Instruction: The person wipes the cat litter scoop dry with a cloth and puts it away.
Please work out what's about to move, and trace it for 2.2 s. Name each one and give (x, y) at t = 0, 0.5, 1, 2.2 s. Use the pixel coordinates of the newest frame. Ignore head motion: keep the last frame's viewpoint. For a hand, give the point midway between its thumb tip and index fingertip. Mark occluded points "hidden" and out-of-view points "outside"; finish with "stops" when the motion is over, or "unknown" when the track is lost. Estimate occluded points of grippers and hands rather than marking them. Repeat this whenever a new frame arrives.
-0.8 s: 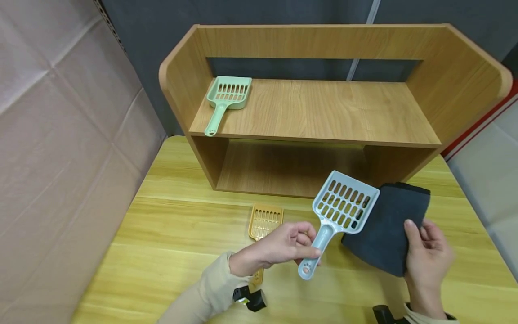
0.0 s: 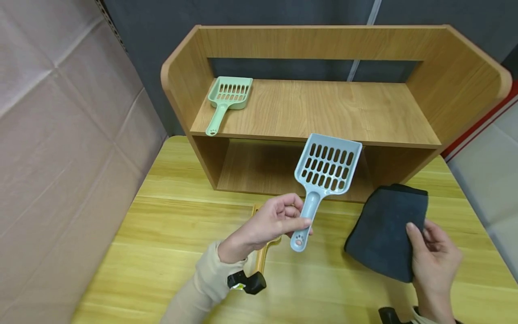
light blue litter scoop: (325, 176) (305, 153) (297, 127) hidden
left hand: (308, 223) (299, 199) (296, 169) unknown

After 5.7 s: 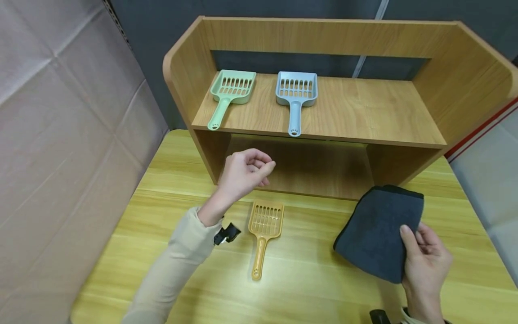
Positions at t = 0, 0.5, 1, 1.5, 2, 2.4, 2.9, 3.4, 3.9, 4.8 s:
yellow litter scoop: (265, 229) (265, 229) (265, 229) (265, 229) (265, 229) (265, 227) (267, 228) (273, 223) (297, 216) (315, 214)
dark grey cloth: (380, 232) (379, 233) (379, 232) (378, 231) (379, 232) (379, 232) (380, 233) (378, 232) (370, 229) (348, 228)
left hand: (273, 165) (271, 188) (268, 217) (256, 240) (258, 255) (261, 255) (264, 256) (270, 251) (290, 250) (307, 251)
right hand: (407, 224) (406, 224) (406, 223) (406, 223) (406, 223) (406, 223) (407, 224) (406, 224) (394, 227) (364, 222)

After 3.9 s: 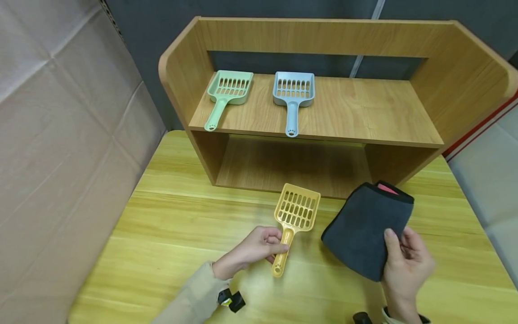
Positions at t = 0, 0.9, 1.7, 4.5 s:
yellow litter scoop: (295, 217) (312, 215) (317, 213) (327, 216)
dark grey cloth: (368, 229) (346, 228) (351, 231) (335, 224)
left hand: (288, 251) (305, 251) (309, 249) (313, 255)
right hand: (392, 227) (362, 223) (369, 229) (349, 204)

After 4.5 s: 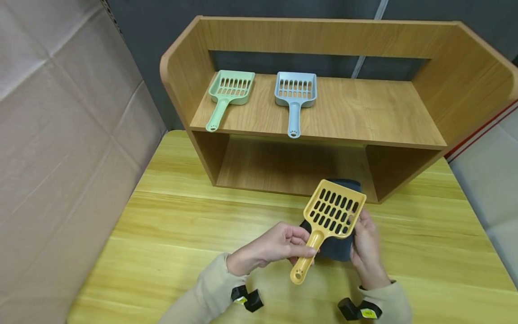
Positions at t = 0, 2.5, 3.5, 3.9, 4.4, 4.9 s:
yellow litter scoop: (329, 218) (330, 221) (329, 222) (326, 217) (342, 214) (366, 160)
dark grey cloth: (337, 225) hidden (368, 205) (370, 215) (383, 214) (382, 221)
left hand: (315, 257) (319, 261) (317, 262) (317, 256) (329, 255) (360, 204)

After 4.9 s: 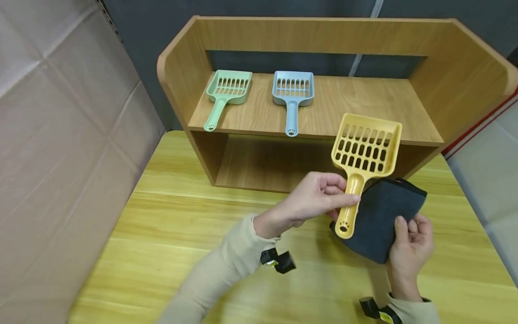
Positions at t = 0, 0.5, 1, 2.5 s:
yellow litter scoop: (363, 158) (374, 114) (378, 101) (370, 95)
left hand: (357, 202) (377, 152) (385, 134) (378, 110)

